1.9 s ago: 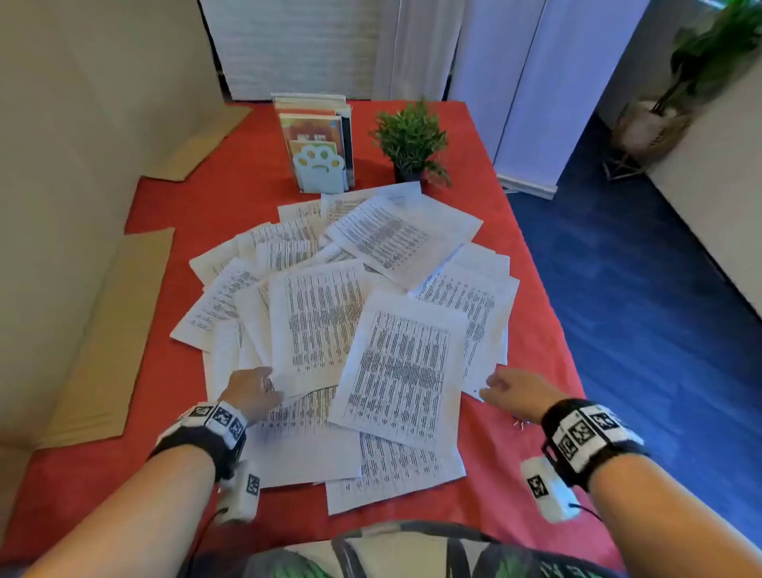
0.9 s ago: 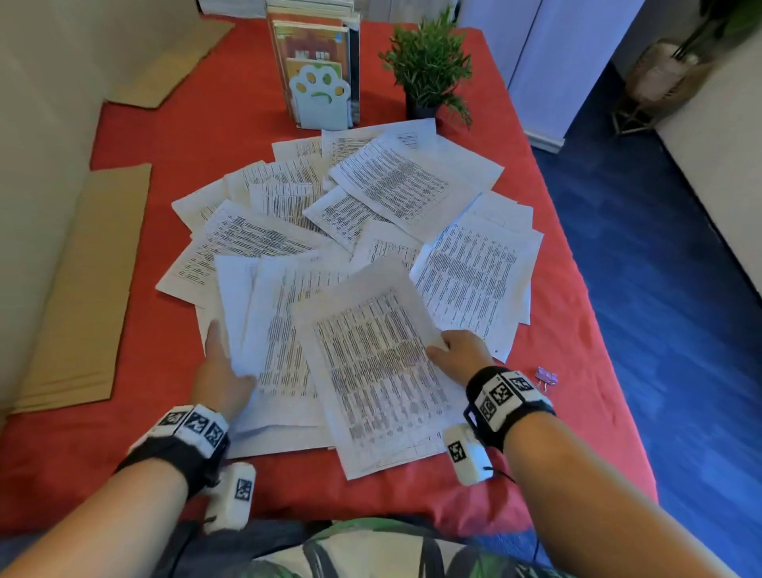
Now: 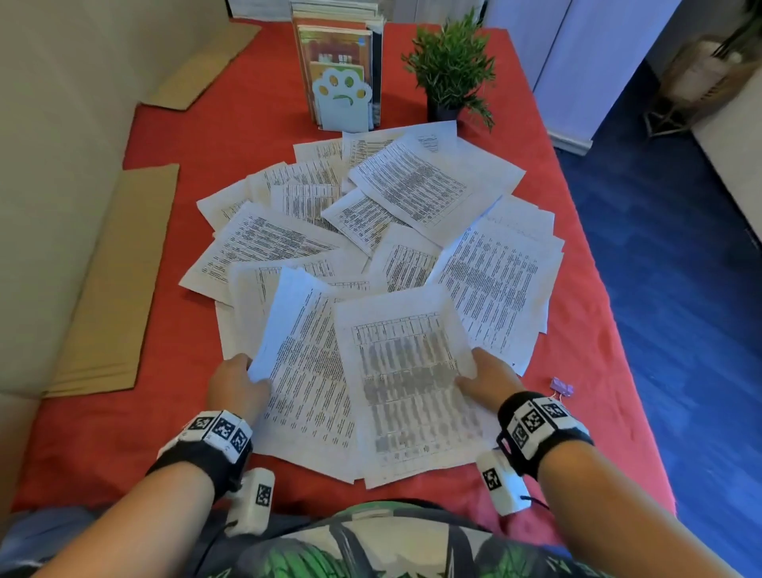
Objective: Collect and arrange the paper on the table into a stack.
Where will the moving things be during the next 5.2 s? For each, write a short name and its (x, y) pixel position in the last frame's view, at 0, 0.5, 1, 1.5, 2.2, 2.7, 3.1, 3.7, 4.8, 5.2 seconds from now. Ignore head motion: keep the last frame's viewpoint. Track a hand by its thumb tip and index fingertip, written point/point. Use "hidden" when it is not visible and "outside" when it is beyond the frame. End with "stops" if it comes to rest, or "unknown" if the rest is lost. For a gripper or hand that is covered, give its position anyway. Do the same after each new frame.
stack of printed paper sheets: (381, 379) (309, 327) (347, 327) (347, 329) (337, 337) (384, 337) (397, 337) (347, 343) (330, 360) (322, 362)
left hand: (264, 383)/(256, 384) (238, 364)/(217, 334) (270, 350)/(274, 352) (273, 365)/(257, 340) (267, 360)/(257, 349) (269, 303)/(261, 308) (244, 328)/(192, 308) (237, 364)/(230, 343) (271, 364)/(265, 352) (265, 362)/(257, 355)
right hand: (457, 375)/(463, 365) (515, 321)/(521, 336) (496, 327)/(495, 340) (459, 336)/(459, 334) (445, 326)/(441, 323) (468, 364)/(454, 351) (490, 355)/(486, 345) (424, 340)/(417, 318) (399, 366)/(389, 338) (396, 371)/(385, 334)

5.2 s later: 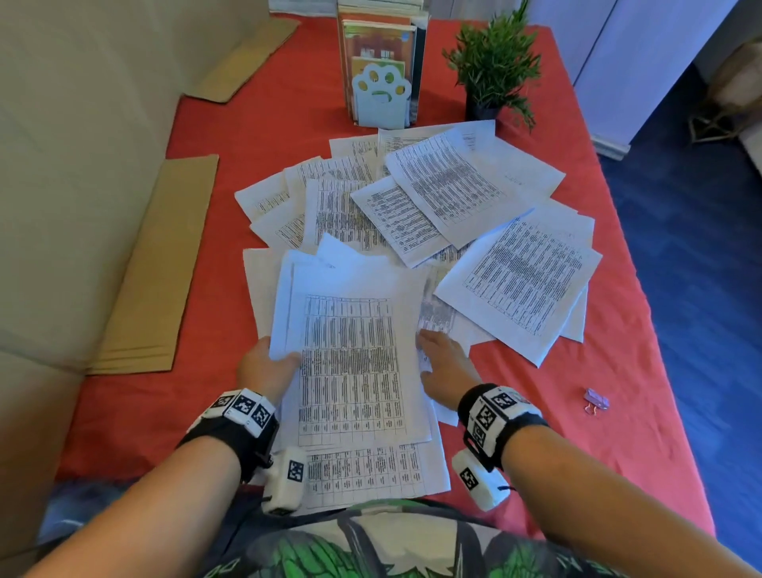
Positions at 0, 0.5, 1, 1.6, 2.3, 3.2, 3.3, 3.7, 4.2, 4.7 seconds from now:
stack of printed paper sheets: (352, 358) (364, 368) (362, 372) (379, 225) (410, 277) (407, 275) (407, 276) (398, 275) (383, 263) (337, 278)
left hand: (297, 353)/(289, 346) (312, 349)/(299, 328) (319, 364)/(306, 330) (322, 248)/(304, 212) (362, 249)/(317, 228) (355, 283)/(331, 250) (355, 282)/(334, 252) (346, 287)/(335, 250) (355, 305)/(346, 277) (306, 310)/(291, 298)
right hand: (427, 371)/(416, 333) (434, 351)/(439, 336) (428, 371)/(421, 336) (457, 241)/(467, 203) (456, 308)/(465, 269) (450, 299)/(451, 277) (448, 298)/(453, 277) (445, 276)/(452, 274) (450, 294)/(448, 298) (553, 304)/(589, 291)

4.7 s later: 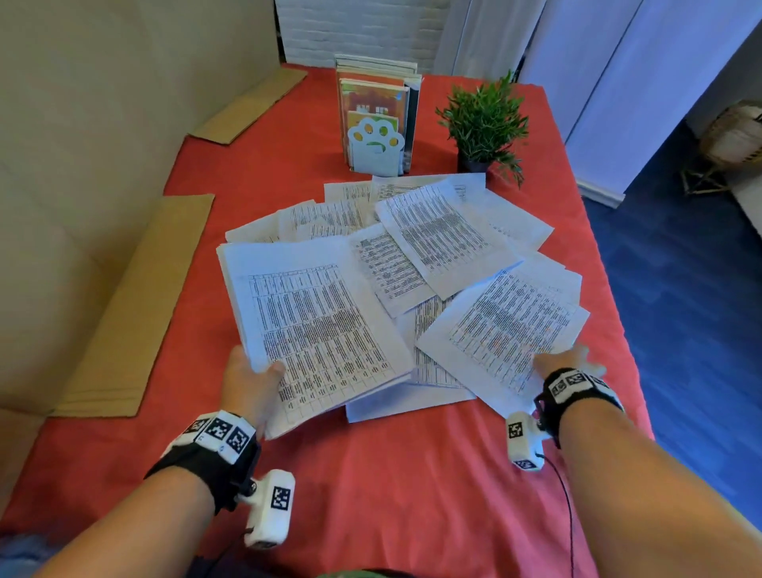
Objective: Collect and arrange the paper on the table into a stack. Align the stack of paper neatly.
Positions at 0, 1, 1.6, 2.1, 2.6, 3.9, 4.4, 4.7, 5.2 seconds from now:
stack of printed paper sheets: (314, 328) (282, 344) (282, 353) (323, 381) (248, 340) (529, 313) (541, 321) stops
stack of printed paper sheets: (441, 268) (386, 283) (364, 289) (351, 272) (347, 286) (329, 309) (329, 309) (329, 316) (348, 361)
left hand: (279, 361)/(265, 347) (249, 381)/(235, 365) (243, 393)/(236, 372) (281, 406)/(273, 382) (228, 392)/(222, 378) (297, 356)/(276, 334) (210, 344)/(167, 331) (231, 349)/(181, 316) (268, 370)/(264, 322)
right hand: (537, 363)/(575, 351) (455, 323)/(475, 288) (403, 346)/(405, 313) (482, 320)/(477, 296) (382, 375)/(363, 347) (598, 348)/(601, 337) (460, 324)/(467, 311) (417, 322)/(440, 303) (411, 353)/(412, 302)

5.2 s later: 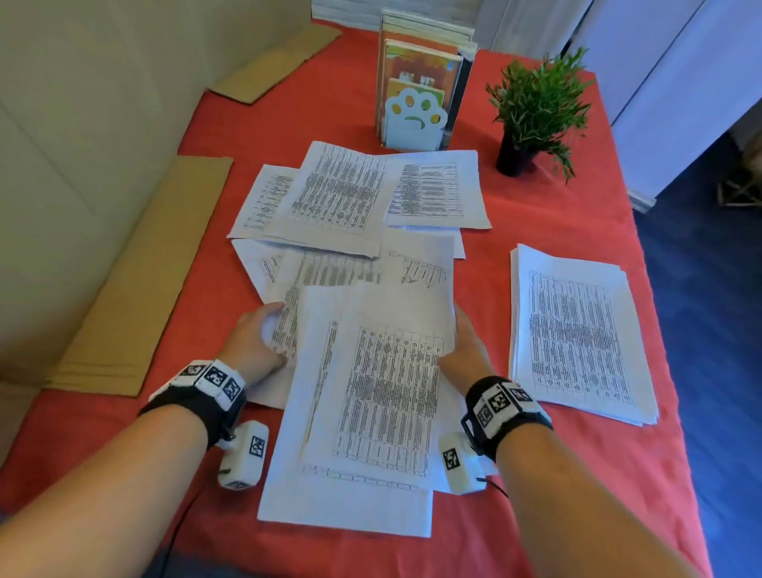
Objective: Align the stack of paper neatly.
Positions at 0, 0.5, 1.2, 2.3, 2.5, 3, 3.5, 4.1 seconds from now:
stack of printed paper sheets: (369, 358) (384, 401) (397, 381) (374, 416) (385, 428) (382, 457) (395, 432) (404, 444)
left hand: (282, 360)/(281, 306) (283, 345)/(292, 317) (352, 258)/(350, 262) (273, 412)/(280, 362) (288, 403)/(278, 361) (307, 417)/(327, 367) (320, 415)/(337, 392) (329, 415)/(306, 365)
right hand: (439, 357)/(444, 301) (471, 373)/(493, 319) (434, 381)/(418, 348) (463, 372)/(459, 359) (485, 423)/(483, 369) (418, 440)/(419, 405) (469, 417)/(478, 416) (491, 444)/(488, 436)

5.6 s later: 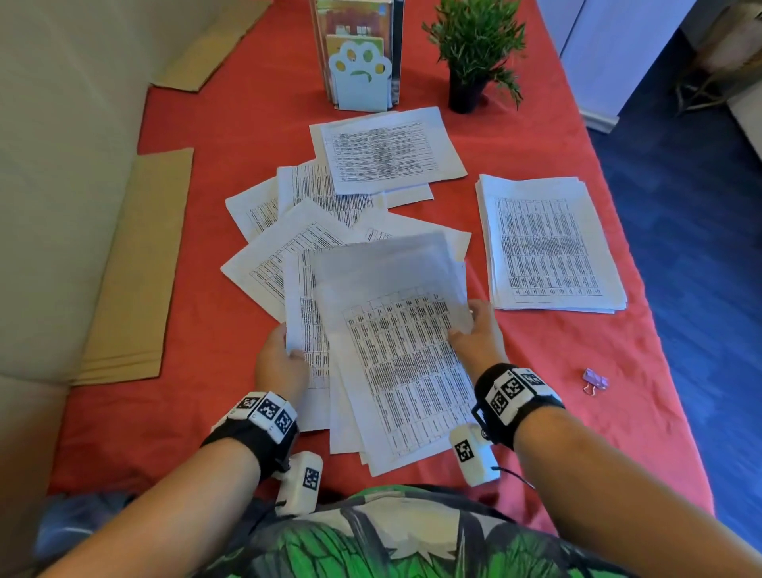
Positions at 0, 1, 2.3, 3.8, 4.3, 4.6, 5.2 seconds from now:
stack of printed paper sheets: (391, 352) (399, 338) (392, 354) stops
left hand: (293, 350)/(291, 325) (265, 319)/(268, 327) (343, 361)/(298, 306) (278, 259)/(263, 231) (255, 261)/(231, 230) (255, 258)/(237, 230) (245, 271)/(247, 246)
right hand: (456, 334)/(458, 308) (480, 312)/(478, 292) (467, 320)/(468, 280) (424, 248)/(411, 234) (425, 235)/(410, 216) (410, 226)/(391, 206) (381, 226)/(355, 210)

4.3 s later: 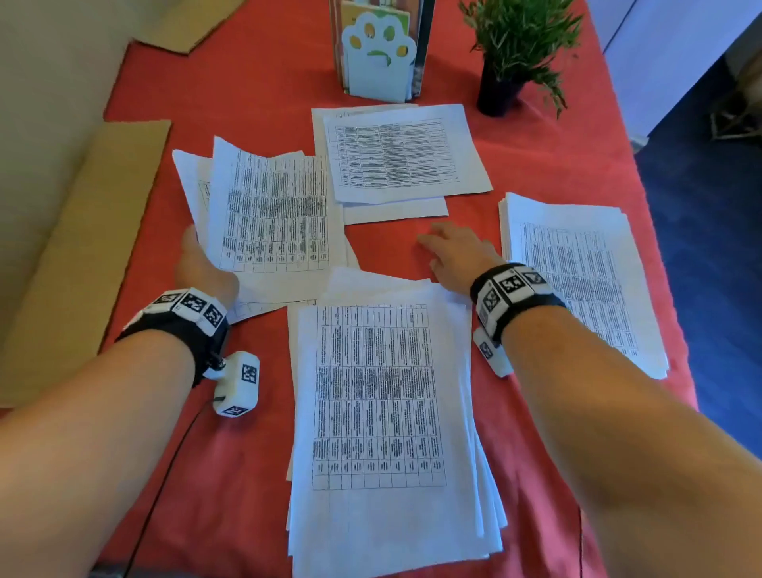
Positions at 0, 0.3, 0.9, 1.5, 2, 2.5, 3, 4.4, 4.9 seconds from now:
stack of printed paper sheets: (383, 411) (383, 411) (383, 411) (349, 317) (374, 381) (390, 380) (399, 357) (384, 389) (388, 379)
left hand: (222, 271)/(197, 229) (223, 267)/(205, 230) (207, 285)/(214, 252) (246, 383)/(233, 323) (269, 378)/(232, 350) (302, 337)/(313, 284) (280, 349)/(270, 352) (303, 413)/(295, 389) (323, 415)/(311, 376)
right hand: (435, 260)/(419, 234) (417, 246)/(397, 219) (382, 246)/(352, 223) (322, 390)/(295, 356) (459, 388)/(455, 341) (485, 386)/(472, 348) (504, 347)/(501, 366) (464, 414)/(475, 392) (454, 421)/(456, 400)

